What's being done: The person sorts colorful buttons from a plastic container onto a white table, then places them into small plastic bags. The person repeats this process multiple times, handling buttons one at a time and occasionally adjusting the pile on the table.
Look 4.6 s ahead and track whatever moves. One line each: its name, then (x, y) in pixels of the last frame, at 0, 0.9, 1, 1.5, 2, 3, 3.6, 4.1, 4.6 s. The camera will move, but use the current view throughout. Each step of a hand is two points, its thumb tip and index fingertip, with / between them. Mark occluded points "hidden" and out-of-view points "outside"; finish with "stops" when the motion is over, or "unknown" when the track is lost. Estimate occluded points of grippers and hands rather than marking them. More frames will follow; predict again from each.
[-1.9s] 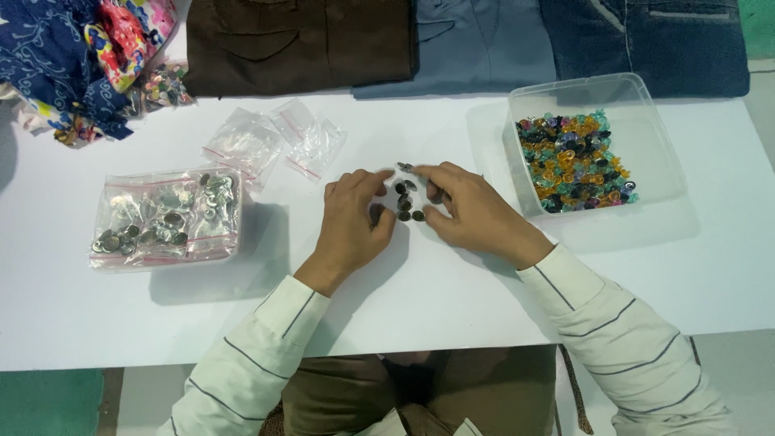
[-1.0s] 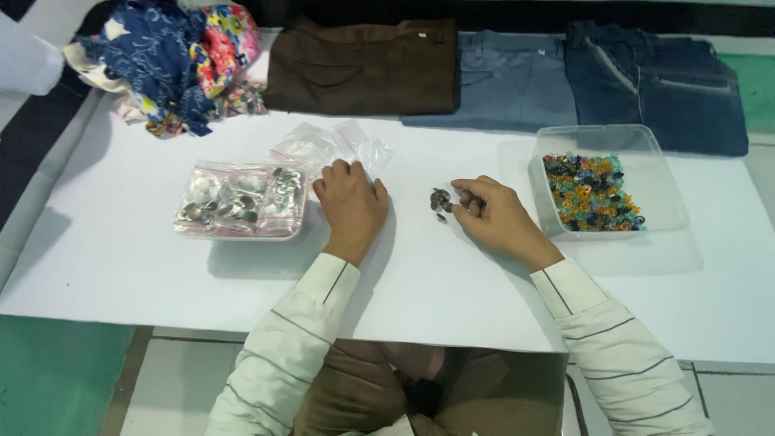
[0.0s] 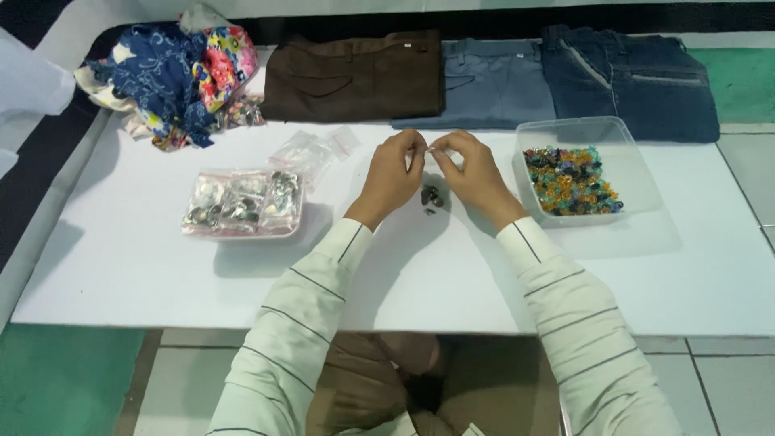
small clear zip bag: (426, 155) (418, 143) (430, 146) (425, 141) (428, 142) (423, 152) (426, 161) (427, 162) (404, 143)
left hand: (422, 152)/(424, 150) (432, 158)/(433, 155) (429, 156)/(432, 153) (426, 148)/(427, 152) (416, 157)/(416, 161) (426, 156)/(426, 151) (438, 181)/(436, 128) (441, 176)/(440, 140) (423, 150)/(410, 124)
right hand: (436, 151)/(429, 150) (432, 148)/(427, 146) (434, 148)/(429, 147) (429, 162)/(427, 151) (444, 152)/(441, 141) (434, 165)/(429, 137) (439, 154)/(437, 157) (441, 144)/(438, 151) (434, 204)/(437, 184)

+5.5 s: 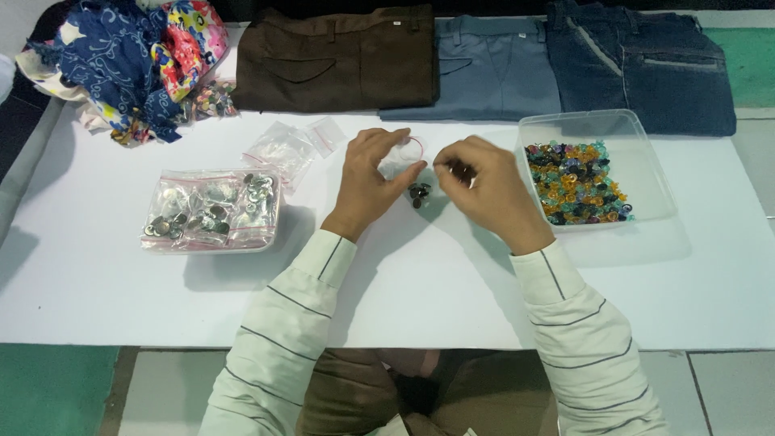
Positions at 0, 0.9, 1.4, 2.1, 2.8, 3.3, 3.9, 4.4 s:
small clear zip bag: (402, 155) (394, 146) (395, 149) (399, 155) (385, 147) (401, 155) (407, 150) (398, 153)
bunch of dark buttons: (419, 193) (419, 196) (422, 194) (419, 194) (420, 195) (416, 198) (416, 198) (393, 166)
left hand: (423, 164)/(411, 130) (418, 153)/(397, 124) (418, 155)/(399, 127) (421, 161)/(405, 130) (402, 142)/(384, 124) (421, 160)/(403, 128) (424, 159)/(406, 130) (416, 157)/(398, 129)
right hand: (437, 169)/(435, 166) (436, 199)/(412, 194) (436, 188)/(425, 178) (442, 156)/(437, 144) (427, 202)/(416, 168) (439, 186)/(430, 179) (453, 142)/(439, 136) (427, 198)/(422, 195)

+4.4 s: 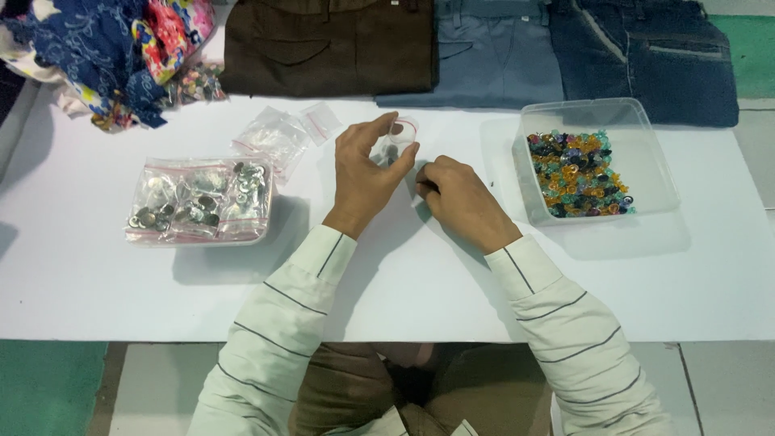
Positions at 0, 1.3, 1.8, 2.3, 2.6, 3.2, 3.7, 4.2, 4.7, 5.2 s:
small clear zip bag: (397, 140) (427, 180) (421, 178) (428, 166) (425, 164) (434, 172) (400, 186) (238, 158) (204, 182) (220, 180)
bunch of dark buttons: (392, 154) (427, 195) (431, 187) (429, 176) (426, 177) (437, 182) (403, 192) (242, 158) (207, 176) (220, 169)
left hand: (416, 144)/(397, 114) (414, 166)/(410, 163) (412, 168)/(409, 164) (412, 159)/(409, 151) (410, 158)/(407, 153) (401, 184)/(398, 152) (378, 215)/(377, 196) (210, 217)/(194, 199) (207, 230)/(190, 212) (225, 256)/(211, 233)
right hand: (426, 188)/(421, 184) (437, 154)/(440, 156) (423, 197)/(420, 184) (437, 172)/(439, 164) (422, 174)/(438, 168) (442, 175)/(457, 143) (405, 185)/(411, 157) (226, 162)/(211, 133) (201, 198)/(199, 175) (261, 168)/(269, 136)

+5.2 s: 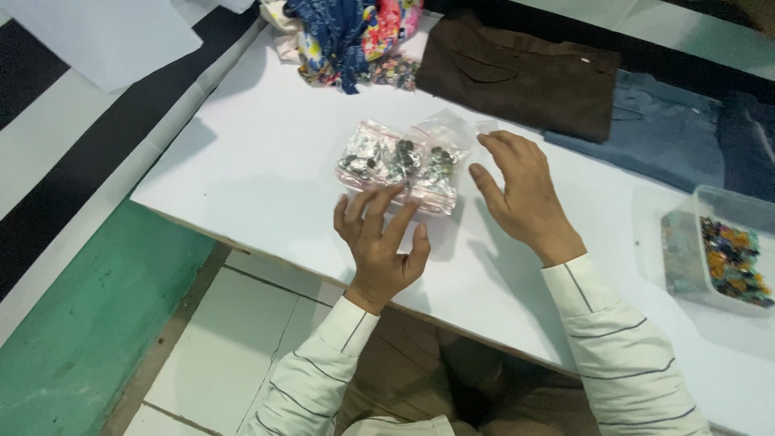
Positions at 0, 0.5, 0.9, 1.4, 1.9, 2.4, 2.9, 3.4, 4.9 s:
left hand: (423, 227)/(420, 204) (534, 281)/(541, 259) (635, 249)/(653, 234) (701, 230)/(719, 216) (701, 234)/(728, 224) (692, 231)/(711, 225) (688, 233)/(699, 229) (697, 230)/(711, 227) (742, 222)/(751, 219)
right hand: (473, 165)/(478, 140) (573, 225)/(576, 206) (744, 253)/(710, 237) (709, 259)/(702, 233) (738, 239)/(727, 217) (710, 244)/(705, 230) (731, 246)/(719, 244) (757, 240)/(747, 240) (730, 241)/(723, 234)

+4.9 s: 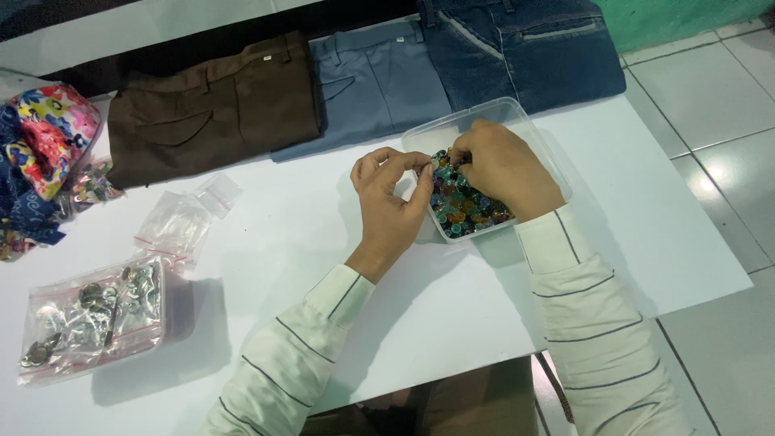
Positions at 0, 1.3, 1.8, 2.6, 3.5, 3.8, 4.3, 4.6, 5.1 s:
small gray button: (432, 163) (383, 183) (323, 224) hidden (322, 220) stops
small gray button: hidden (399, 176) (353, 224) (326, 221) (336, 225) stops
left hand: (429, 168)/(432, 162) (377, 187)/(381, 181) (315, 228)/(319, 221) (298, 223)/(312, 207) (425, 161)/(441, 147) (456, 165)/(469, 144) (443, 157)/(449, 157) (436, 155)/(438, 157) (433, 150)/(440, 148)
right hand: (465, 167)/(460, 162) (400, 181)/(392, 181) (351, 227)/(348, 228) (333, 242)/(336, 236) (467, 154)/(460, 149) (477, 154)/(461, 158) (488, 151)/(471, 152) (482, 169)/(468, 168) (469, 140)/(460, 139)

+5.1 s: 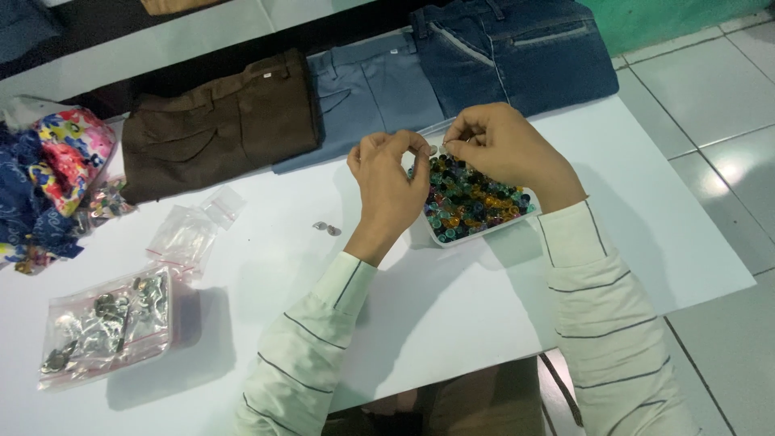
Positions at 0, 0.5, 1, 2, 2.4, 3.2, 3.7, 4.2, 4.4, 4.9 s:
shiny gray button: (432, 150) (422, 151) (318, 206) (315, 240) (307, 247) hidden hidden (317, 236) stops
dark gray button: hidden (436, 138) (342, 206) (336, 218) (327, 225) stops
left hand: (422, 156)/(428, 153) (413, 151)/(419, 154) (310, 208)/(313, 211) (300, 239)/(302, 229) (312, 245)/(312, 227) (291, 229)/(277, 208) (356, 226)/(333, 191) (444, 162)/(451, 150) (433, 162)/(441, 147) (434, 162)/(438, 152)
right hand: (455, 145)/(447, 144) (440, 136)/(431, 133) (340, 210)/(328, 208) (336, 219)/(328, 216) (330, 238)/(319, 224) (321, 238)/(308, 218) (389, 171)/(384, 125) (469, 179)/(465, 175) (453, 155)/(446, 152) (468, 154)/(462, 152)

